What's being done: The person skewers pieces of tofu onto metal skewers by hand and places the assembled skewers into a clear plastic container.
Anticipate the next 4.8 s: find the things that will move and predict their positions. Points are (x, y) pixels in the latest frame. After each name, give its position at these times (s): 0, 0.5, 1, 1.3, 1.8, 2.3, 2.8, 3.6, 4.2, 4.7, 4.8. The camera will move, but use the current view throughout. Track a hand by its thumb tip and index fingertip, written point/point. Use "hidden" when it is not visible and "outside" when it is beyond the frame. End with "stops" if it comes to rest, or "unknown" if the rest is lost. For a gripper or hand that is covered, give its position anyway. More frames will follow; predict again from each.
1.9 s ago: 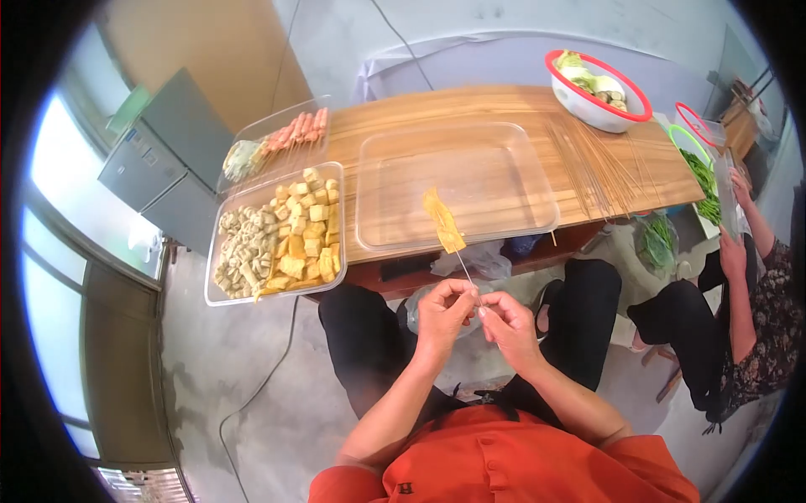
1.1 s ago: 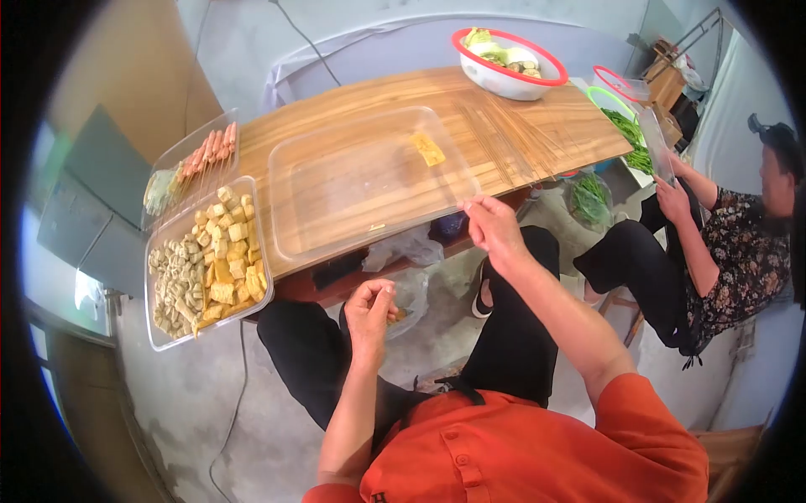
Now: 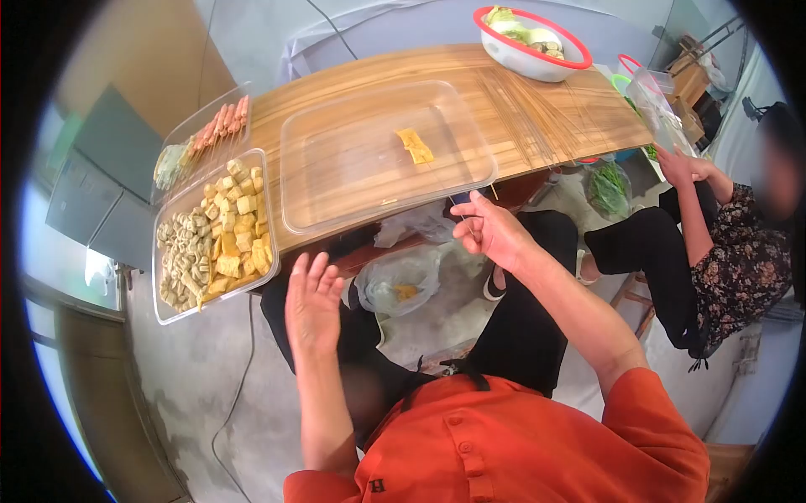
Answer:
skewer with one thin tofu strip: (416, 147) (416, 147) (416, 147) (416, 147) (416, 147) (416, 147) (416, 147) (416, 147) (207, 233) (190, 245) (176, 254)
mostly empty clear plastic container: (384, 156) (381, 150) (404, 143) (423, 126) (457, 102) (395, 121) (196, 267) (215, 237) (216, 226) stops
clear tray of tofu and tofu knots: (214, 236) (214, 236) (222, 233) (224, 235) (317, 197) (367, 160) (377, 154) stops
left hand: (295, 269)/(307, 255) (174, 336)/(172, 340) (159, 288)/(156, 282) (160, 292)/(159, 282) (221, 252)/(219, 239) (249, 213)/(246, 200) (156, 391)/(158, 372) (164, 315)/(172, 306) (233, 302)/(250, 297) (208, 316)/(215, 307) (194, 321)/(199, 314)
right hand: (477, 191)/(455, 212) (462, 177)/(451, 195) (493, 178)/(480, 183) (511, 172)/(497, 176) (559, 167)/(543, 171) (537, 175)/(513, 185) (256, 290)/(251, 309) (271, 310)/(267, 311) (287, 311)/(276, 311) (355, 290)/(341, 293) (361, 289)/(347, 292)

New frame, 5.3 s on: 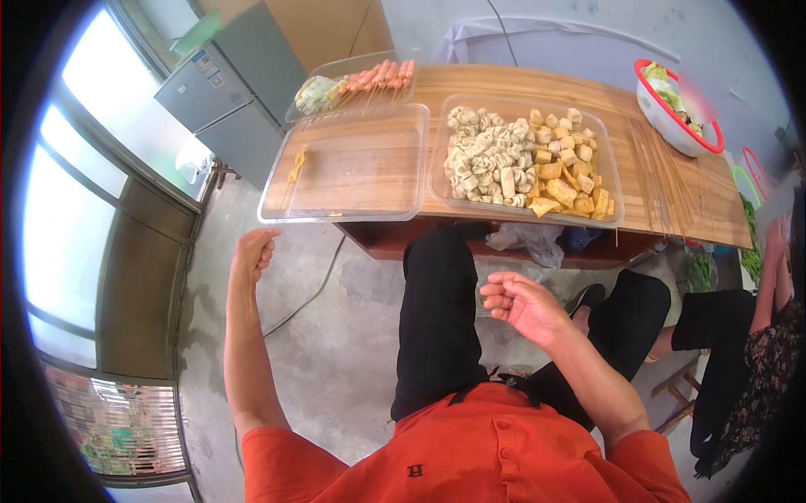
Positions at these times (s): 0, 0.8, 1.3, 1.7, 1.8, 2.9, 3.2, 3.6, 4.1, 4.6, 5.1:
thin metal skewer: hidden hidden hidden hidden hidden hidden hidden hidden (648, 183) (608, 297) (598, 274)
left hand: (275, 232)/(275, 235) (406, 170)/(404, 152) (564, 246)/(569, 240) (560, 269)/(564, 262) (559, 272)/(564, 264) (547, 290)/(551, 284) (549, 293)/(554, 286) (550, 296)/(555, 288) (546, 294)/(550, 287) (575, 268)/(578, 260) (563, 231)/(569, 204)
right hand: (509, 282)/(494, 278) (651, 214)/(644, 214) (611, 220)/(607, 228) (641, 207)/(641, 210) (647, 207)/(645, 209) (654, 217)/(656, 222) (654, 216)/(658, 223) (663, 210)/(662, 211) (658, 205)/(661, 202) (583, 327)/(588, 324) (589, 309)/(577, 310)

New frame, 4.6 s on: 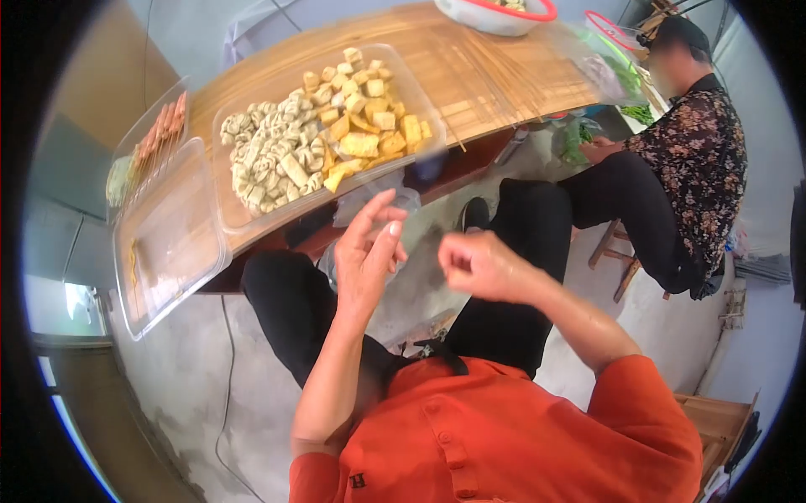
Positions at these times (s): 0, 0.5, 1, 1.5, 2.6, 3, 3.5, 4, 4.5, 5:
thin metal skewer: (462, 226) (431, 211) (423, 236) (401, 269) (400, 276) (391, 265) (387, 260) (388, 256) (380, 267) (390, 279)
pale yellow fried tofu slab: (343, 172) (341, 170) (315, 169) (308, 184) (318, 191) (326, 195) (329, 195) (335, 193) (335, 200) (338, 200)
left hand: (394, 221)/(398, 209) (358, 190)/(346, 157) (300, 173)/(296, 169) (285, 199)/(281, 182) (295, 214)/(294, 201) (295, 216)/(298, 204) (292, 216)/(297, 208) (295, 222)/(298, 209) (302, 224)/(300, 214) (303, 222)/(298, 213)
right hand: (451, 272)/(454, 267) (441, 254)/(429, 262) (441, 274)/(423, 274) (433, 300)/(411, 298) (428, 303)/(405, 302) (425, 297)/(404, 286) (424, 292)/(405, 280) (428, 287)/(409, 274) (417, 303)/(396, 288) (423, 309)/(395, 299)

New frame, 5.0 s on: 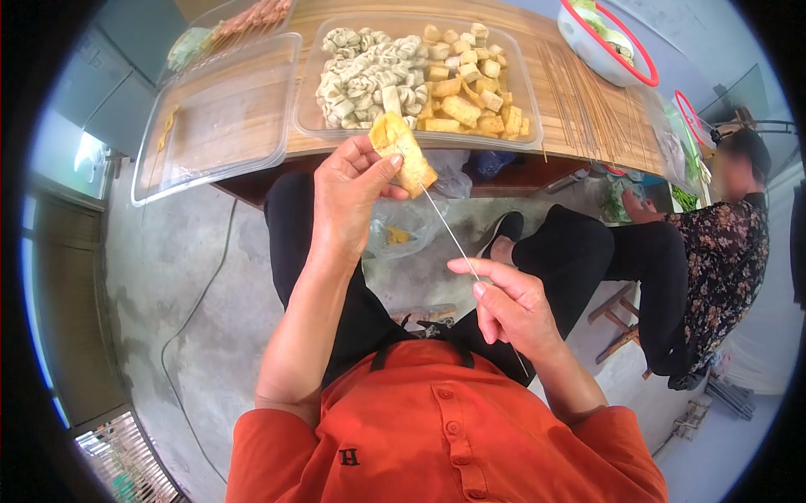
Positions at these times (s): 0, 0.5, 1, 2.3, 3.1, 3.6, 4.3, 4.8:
thin metal skewer: (458, 246) (452, 244) (451, 244) (527, 230) (506, 234) (459, 257) (462, 255) (457, 249)
pale yellow fried tofu slab: (403, 155) (403, 160) (406, 169) (520, 174) (490, 182) (431, 218) (436, 215) (433, 209)
golden fried tofu slab: hidden hidden hidden (443, 92) (417, 98) (382, 148) (395, 152) (396, 153)
left hand: (398, 154)/(392, 143) (366, 135)/(383, 141) (373, 144)/(388, 144) (449, 89)/(440, 79) (398, 91)/(404, 94) (374, 156)/(373, 149) (388, 161)/(390, 148) (388, 162)/(392, 154)
right hand: (479, 289)/(454, 268) (469, 279)/(449, 259) (464, 273)/(445, 255) (533, 264)/(515, 248) (519, 279)/(499, 264) (489, 299)/(465, 289) (488, 293)/(464, 286) (482, 288)/(459, 281)

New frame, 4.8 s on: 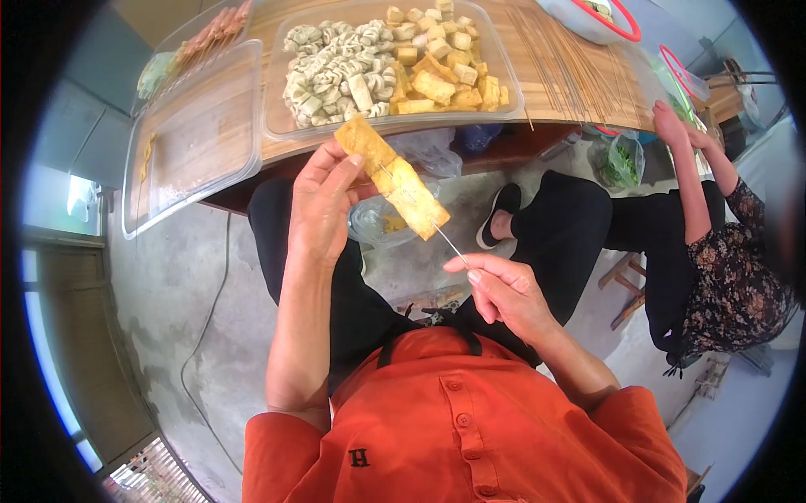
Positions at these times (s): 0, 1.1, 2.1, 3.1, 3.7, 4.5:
thin metal skewer: (445, 238) (437, 244) (437, 250) (430, 241) (432, 176) (167, 184)
pale yellow fried tofu slab: (413, 199) (410, 210) (418, 223) (409, 204) (422, 130) (160, 159)
golden fried tofu slab: (365, 146) (368, 158) (380, 167) (365, 145) (401, 45) (160, 117)
left hand: (357, 157)/(362, 147) (350, 160)/(349, 170) (354, 170)/(368, 164) (378, 176)/(372, 165) (387, 239)/(391, 234) (171, 246)/(176, 236)
right hand: (475, 275)/(450, 270) (459, 280)/(439, 270) (450, 277)/(432, 266) (445, 268)/(425, 262) (444, 216)/(418, 206) (403, 214)/(382, 211)

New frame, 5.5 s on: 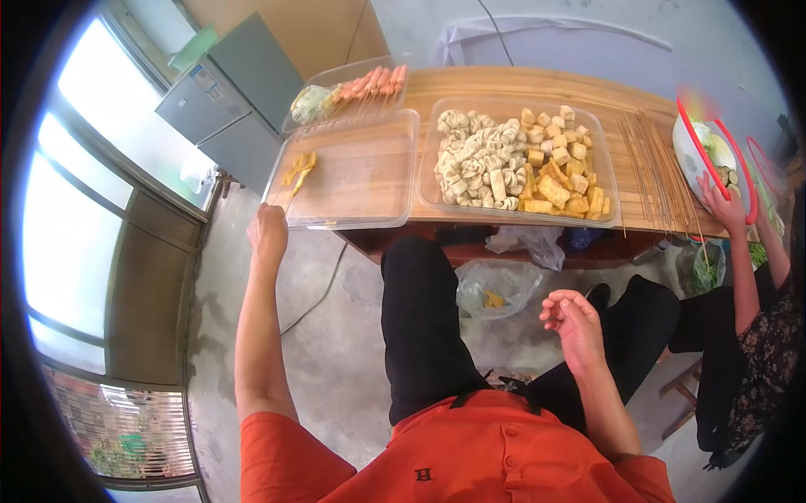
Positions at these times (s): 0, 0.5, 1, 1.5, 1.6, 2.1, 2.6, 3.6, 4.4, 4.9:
thin metal skewer: hidden hidden hidden hidden hidden hidden hidden (641, 180) (565, 329) (607, 296)
left hand: (280, 218)/(280, 221) (437, 192)/(440, 177) (546, 270)/(554, 265) (549, 271)/(555, 265) (547, 272)/(553, 268) (560, 276)/(566, 270) unknown
right hand: (565, 301)/(554, 297) (653, 254)/(648, 246) (655, 207)/(657, 207) (654, 200)/(654, 200) (654, 202)/(654, 203) (649, 190)/(651, 196) (653, 195)/(655, 193) (650, 190)/(653, 194) (569, 351)/(573, 351) (604, 326)/(597, 320)

